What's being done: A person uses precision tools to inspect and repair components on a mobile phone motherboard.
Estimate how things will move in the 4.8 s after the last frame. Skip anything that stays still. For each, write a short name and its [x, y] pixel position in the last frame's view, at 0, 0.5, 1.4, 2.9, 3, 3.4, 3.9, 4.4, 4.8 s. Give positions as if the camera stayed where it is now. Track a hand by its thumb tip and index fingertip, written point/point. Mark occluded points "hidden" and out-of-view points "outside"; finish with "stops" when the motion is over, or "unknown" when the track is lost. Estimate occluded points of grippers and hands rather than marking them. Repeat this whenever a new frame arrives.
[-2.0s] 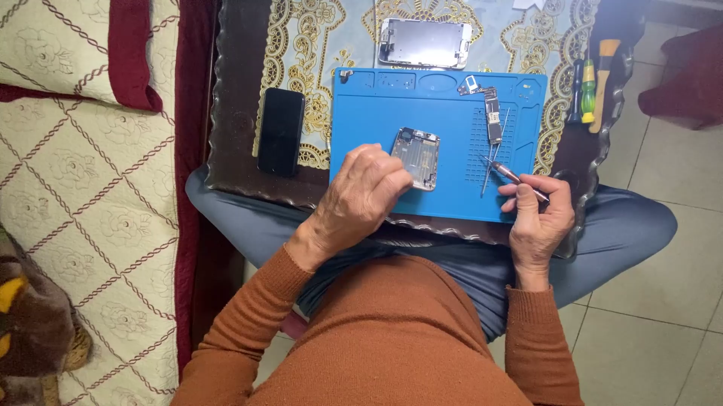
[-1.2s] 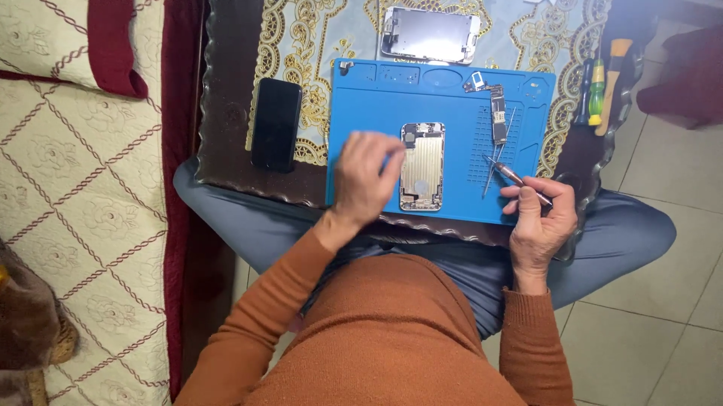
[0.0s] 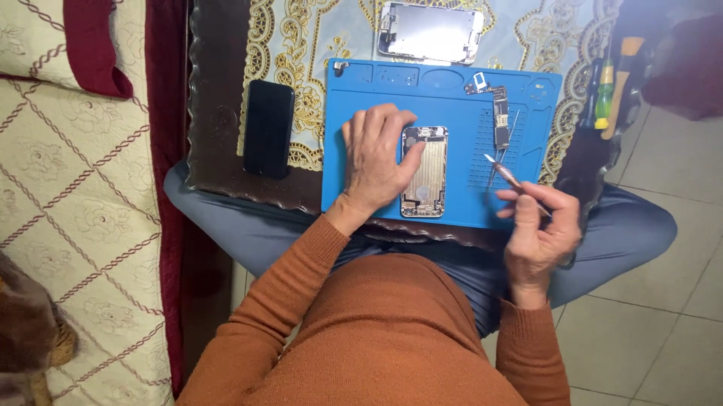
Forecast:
metallic precision screwdriver: [515, 184] [464, 158] [465, 156] [424, 107] [418, 100] [404, 88] stops
left hand: [422, 142]/[414, 120] [424, 143]/[417, 128] [424, 143]/[417, 129] [381, 118]/[384, 113] stops
right hand: [526, 190]/[526, 183] [469, 165]/[466, 158] [470, 163]/[467, 158] [428, 112]/[423, 105] [423, 107]/[419, 99] [407, 92]/[401, 87] stops

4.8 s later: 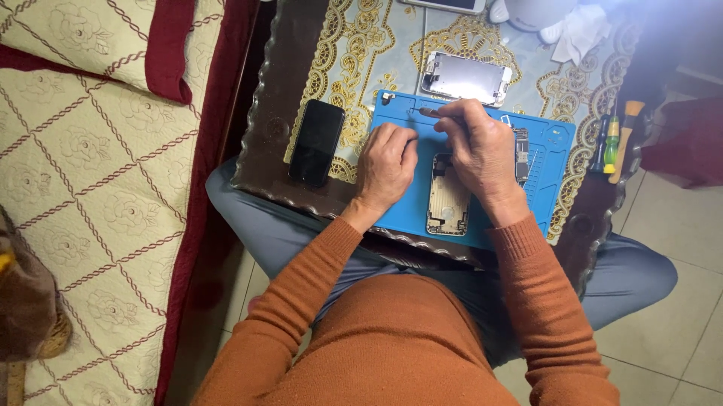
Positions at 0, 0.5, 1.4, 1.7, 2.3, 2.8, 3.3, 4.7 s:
metallic precision screwdriver: [442, 115] [450, 115] [460, 121] [462, 135] [461, 144] [466, 145] [467, 147] [463, 151]
left hand: [414, 141]/[415, 138] [409, 115]/[404, 105] [405, 111]/[405, 102] [406, 127]/[411, 124] [412, 130]/[418, 130] [416, 137]/[418, 137] [417, 138]/[419, 139] [411, 133]/[416, 138]
right hand: [442, 118]/[440, 113] [457, 117]/[453, 111] [466, 122]/[464, 117] [473, 137]/[470, 131] [471, 146]/[470, 141] [484, 139]/[478, 145] [490, 139]/[482, 146] [470, 151]/[467, 148]

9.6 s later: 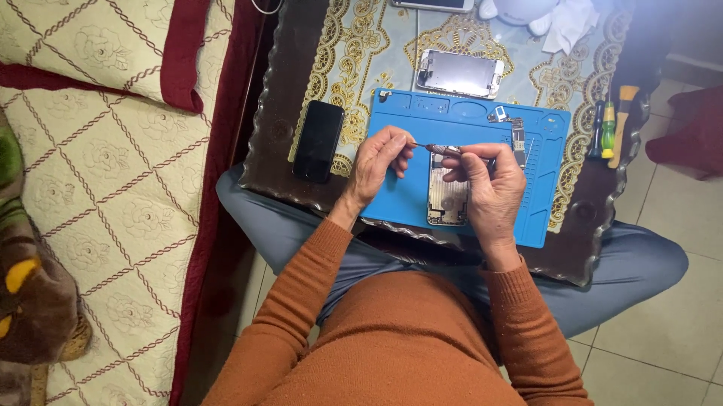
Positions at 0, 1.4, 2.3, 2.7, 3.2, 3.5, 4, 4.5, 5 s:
metallic precision screwdriver: [453, 152] [453, 153] [476, 148] [466, 147] [462, 146] [461, 147] [454, 145] [446, 142] [447, 141]
left hand: [402, 136]/[413, 145] [405, 137]/[411, 142] [427, 171]/[431, 161] [426, 171]/[432, 162] [427, 172]/[433, 162] stops
right hand: [465, 152]/[462, 151] [464, 154]/[463, 153] [476, 146]/[479, 146] [463, 148]/[468, 147] [461, 148]/[467, 147] [459, 149]/[467, 148] [457, 147]/[464, 143] [449, 135]/[461, 138] [457, 132]/[469, 134]

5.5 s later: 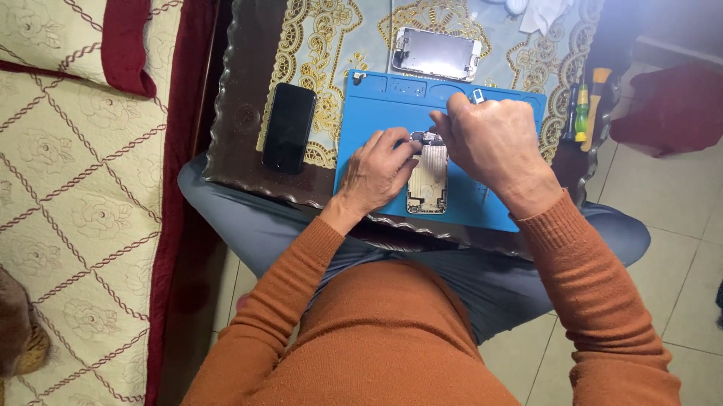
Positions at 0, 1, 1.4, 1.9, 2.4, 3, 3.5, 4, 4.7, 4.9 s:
metallic precision screwdriver: [438, 127] [449, 127] [518, 167] [515, 185] stops
left hand: [417, 157]/[416, 149] [416, 157]/[418, 146] [416, 157]/[418, 140] [430, 162]/[432, 133] [417, 151]/[422, 128] [412, 146]/[415, 140] [425, 153]/[419, 132] [427, 153]/[419, 133] [386, 121]/[385, 104] [384, 111]/[386, 90]
right hand: [443, 115]/[464, 121] [448, 122]/[466, 121] [524, 169]/[524, 163] [523, 185]/[520, 185] stops

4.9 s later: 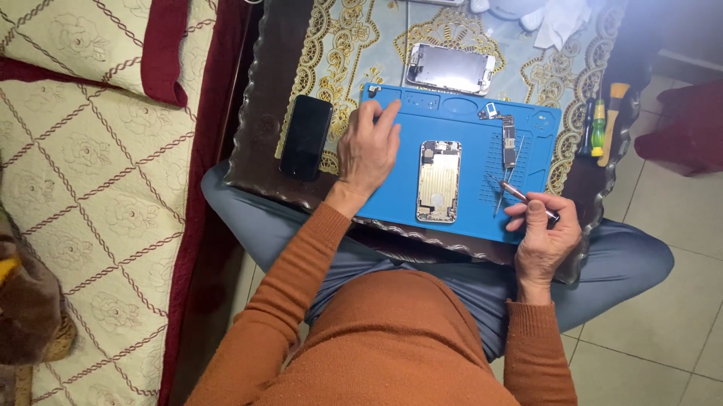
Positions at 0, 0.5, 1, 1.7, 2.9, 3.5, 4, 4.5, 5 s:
metallic precision screwdriver: [524, 198] [527, 201] [527, 201] [526, 202] [525, 200] [525, 199] [526, 196] [522, 173] [435, 110]
left hand: [396, 121]/[399, 102] [393, 119]/[393, 98] [394, 117]/[393, 92] [392, 118]/[389, 98] [382, 112]/[372, 83] [384, 113]/[377, 84] [392, 121]/[393, 115] [398, 144]/[394, 117] [400, 144]/[398, 119]
right hand: [533, 196]/[529, 197] [535, 198]/[530, 198] [535, 198]/[530, 200] [535, 198]/[529, 199] [535, 198]/[529, 199] [534, 195]/[528, 197] [534, 195]/[531, 194] [525, 180]/[534, 168] [433, 116]/[435, 107]

